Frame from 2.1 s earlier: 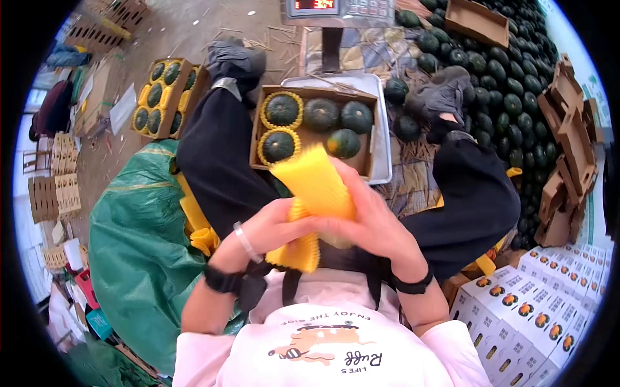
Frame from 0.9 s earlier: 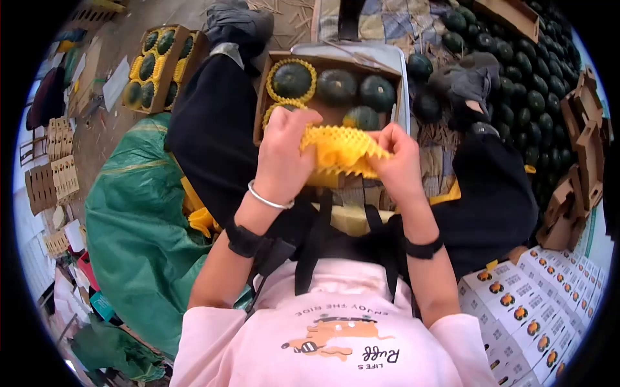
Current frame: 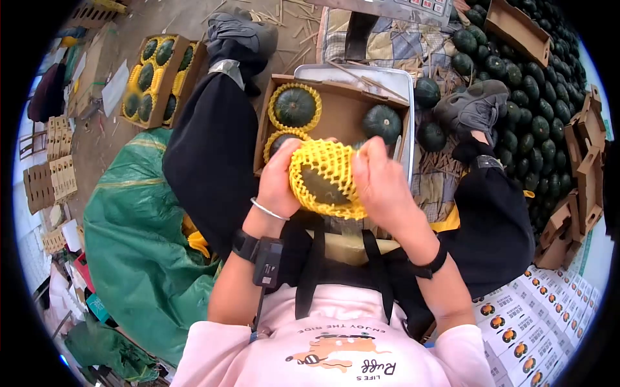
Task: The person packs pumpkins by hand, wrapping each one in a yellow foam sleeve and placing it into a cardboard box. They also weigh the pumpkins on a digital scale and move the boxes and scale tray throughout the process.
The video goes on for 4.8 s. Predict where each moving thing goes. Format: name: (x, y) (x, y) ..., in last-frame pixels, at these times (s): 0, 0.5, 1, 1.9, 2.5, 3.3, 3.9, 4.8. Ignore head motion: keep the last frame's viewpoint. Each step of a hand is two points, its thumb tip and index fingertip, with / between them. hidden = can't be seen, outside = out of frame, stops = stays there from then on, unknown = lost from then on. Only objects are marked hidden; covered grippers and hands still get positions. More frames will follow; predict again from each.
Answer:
dark green pumpkin: (325, 180) (320, 200) (305, 195) (338, 134) stops
green pumpkin with orange patch: (369, 162) (369, 162) (369, 162) (369, 162) (369, 162) (361, 194) (352, 223) (341, 225)
yellow foam sleeve: (327, 172) (321, 188) (296, 186) (338, 133) stops
yellow foam sleeve: hidden hidden hidden (166, 200) (343, 264) (370, 174) (351, 216) (328, 216)
left hand: (298, 141)/(316, 141) (312, 228)/(299, 171) (314, 227)/(271, 168) (167, 206)/(166, 200) (321, 239)/(340, 224) (364, 180)/(364, 176) (303, 185)/(342, 184) (319, 249)/(291, 178)
right hand: (355, 157)/(366, 160) (328, 232)/(345, 168) (299, 240)/(281, 196) (340, 227)/(347, 194) (379, 274)/(368, 248) (384, 160)/(387, 152) (382, 199)/(370, 200) (331, 240)/(340, 194)

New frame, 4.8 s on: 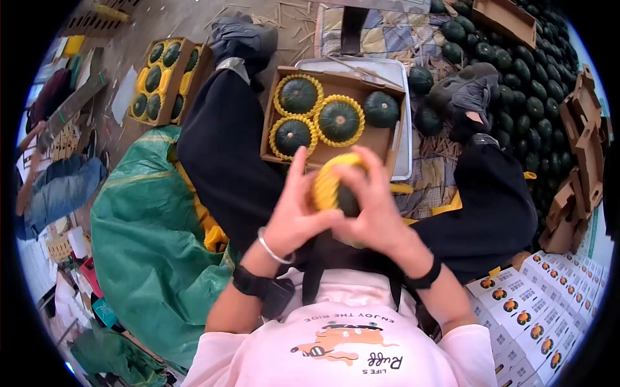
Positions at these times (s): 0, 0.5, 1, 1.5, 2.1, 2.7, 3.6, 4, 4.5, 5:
green pumpkin with orange patch: (345, 192) (363, 151) (374, 148) stops
dark green pumpkin: (381, 108) (381, 108) (381, 108) (381, 108) (381, 108) (358, 153) (354, 185) (346, 211) (352, 205) (357, 192)
yellow foam sleeve: (332, 184) (355, 153) (374, 147) stops
yellow foam sleeve: hidden (216, 225) (186, 257) (371, 235) (380, 211) (366, 132) (363, 167) (370, 192) (360, 189) (365, 189)
left hand: (325, 209)/(296, 147) (216, 233)/(213, 225) (255, 232)/(247, 198) (332, 199)/(348, 191) (331, 162)/(366, 153) (330, 121)/(342, 119) (347, 207)/(320, 148) (312, 165)/(328, 150) (318, 182)/(347, 168) (331, 180)/(347, 162)
right hand: (337, 207)/(342, 157) (355, 163)/(358, 130) (266, 227)/(235, 189) (378, 224)/(368, 200) (394, 217)/(385, 200) (388, 135)/(396, 135) (366, 183)/(365, 162) (356, 221)/(355, 173) (368, 205)/(375, 174) (369, 194)/(379, 154)

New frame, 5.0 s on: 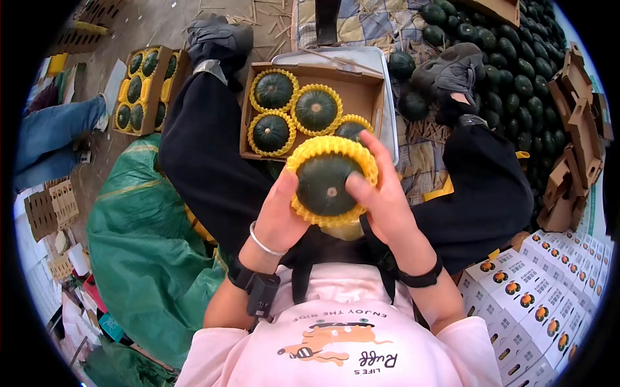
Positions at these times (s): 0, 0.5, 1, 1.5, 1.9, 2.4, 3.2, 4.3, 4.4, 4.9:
dark green pumpkin: (329, 184) (334, 182) (362, 89) (361, 91) (363, 98) stops
yellow foam sleeve: (331, 180) (321, 176) (362, 84) (361, 89) (363, 98) stops
yellow foam sleeve: hidden hidden hidden hidden (317, 186) (337, 201) (326, 181) (313, 153) (321, 152) (321, 152)
yellow foam sleeve: hidden hidden hidden hidden hidden hidden hidden (173, 226) (183, 221) (321, 204)
left hand: (304, 173)/(322, 153) (343, 211)/(327, 175) (327, 165)/(326, 165) (343, 166)/(339, 163) (315, 170)/(314, 159) (342, 207)/(338, 174) (314, 191)/(312, 173) (174, 221)/(175, 216) (183, 222)/(181, 205) (292, 188)/(307, 185)
right hand: (345, 185)/(355, 141) (324, 219)/(319, 165) (351, 110)/(344, 83) (350, 111)/(340, 83) (325, 210)/(331, 207) (356, 189)/(357, 168) (339, 201)/(337, 173) (322, 172)/(309, 153) (293, 192)/(280, 154) (336, 200)/(328, 176)

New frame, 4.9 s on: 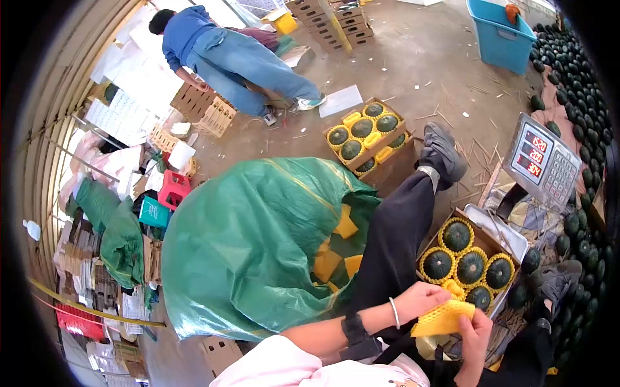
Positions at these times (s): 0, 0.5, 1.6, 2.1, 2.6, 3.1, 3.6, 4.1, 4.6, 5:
cardboard box of pumpkins: (468, 268) (468, 268) (468, 268) (465, 269) (469, 256) (360, 119) (361, 128) stops
dark green pumpkin: (471, 268) (471, 268) (471, 268) (471, 268) (477, 255) (356, 111) (356, 123) stops
green pumpkin with orange patch: (479, 298) (479, 298) (479, 298) (479, 298) (500, 293) (388, 105) (381, 115) stops
dark green pumpkin: (499, 273) (499, 273) (499, 273) (499, 273) (515, 245) (373, 89) (366, 104) stops
yellow foam sleeve: (471, 268) (471, 268) (471, 268) (471, 268) (477, 255) (356, 111) (356, 123) stops
yellow foam sleeve: (479, 298) (479, 298) (479, 298) (479, 298) (500, 293) (388, 105) (381, 115) stops
yellow foam sleeve: (499, 273) (499, 273) (499, 273) (499, 273) (515, 245) (373, 89) (366, 104) stops
yellow foam sleeve: (453, 289) (453, 289) (453, 289) (453, 289) (462, 297) (368, 127) stops
yellow foam sleeve: (443, 318) (448, 312) (475, 240) (481, 245) (485, 216) (345, 99) (344, 114) stops
left hand: (448, 298)/(451, 302) (448, 307)/(455, 293) (437, 254)/(430, 237) (436, 253)/(432, 245) (405, 270)/(407, 230) (323, 153)/(326, 148) (330, 161)/(333, 157) (386, 276)/(390, 280) (485, 241)/(483, 244) (429, 298)/(426, 300)
right hand: (461, 320)/(466, 305) (461, 321)/(474, 296) (483, 249)/(484, 245) (517, 283)/(517, 280) (530, 267)/(525, 260) (573, 305)/(573, 302) unknown

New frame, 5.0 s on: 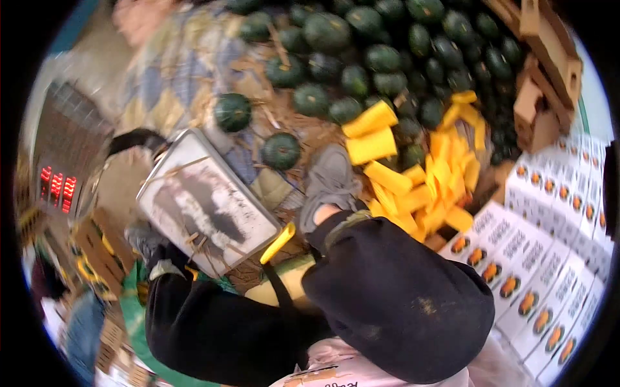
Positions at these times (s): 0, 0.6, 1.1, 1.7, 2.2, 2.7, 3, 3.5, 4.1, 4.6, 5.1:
left hand: (214, 297)/(218, 293) outside unknown
right hand: (320, 240)/(320, 235) (471, 380)/(477, 376) outside outside/(314, 383) (318, 382)/(317, 379) outside unknown

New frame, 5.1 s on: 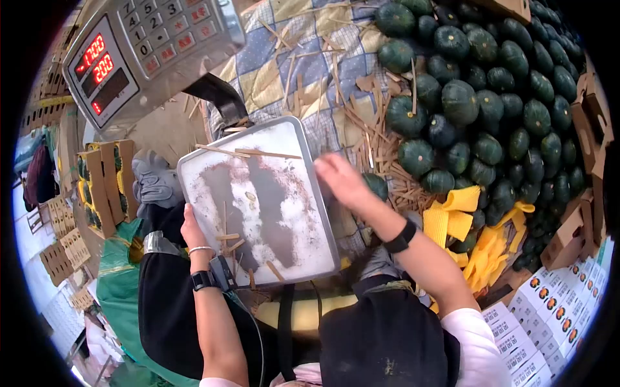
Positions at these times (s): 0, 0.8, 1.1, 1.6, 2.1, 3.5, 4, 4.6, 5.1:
digital platform scale: (259, 203) (311, 163) (296, 161) (305, 160) (293, 159) (377, 126) stops
empty cardboard box: hidden hidden hidden hidden hidden (608, 189) (340, 189) (363, 194) (363, 194)
dark green pumpkin: hidden hidden hidden hidden (441, 181) (441, 181) (441, 181) (431, 185) (361, 237)
left hand: (187, 204)/(200, 208) (231, 142)/(245, 157) (221, 137)/(211, 146) (209, 140)/(202, 144) (208, 153)/(222, 158) (251, 211)/(241, 191) (281, 247)/(260, 200) (342, 236)/(341, 204) (321, 212)/(375, 204)
right hand: (313, 170)/(319, 155) (372, 143)/(375, 138) (376, 135)/(372, 131) (367, 153)/(371, 144) (331, 155)/(344, 151) (598, 202)/(600, 200) (440, 252)/(446, 242) (437, 191)/(438, 176) (409, 172)/(414, 141)

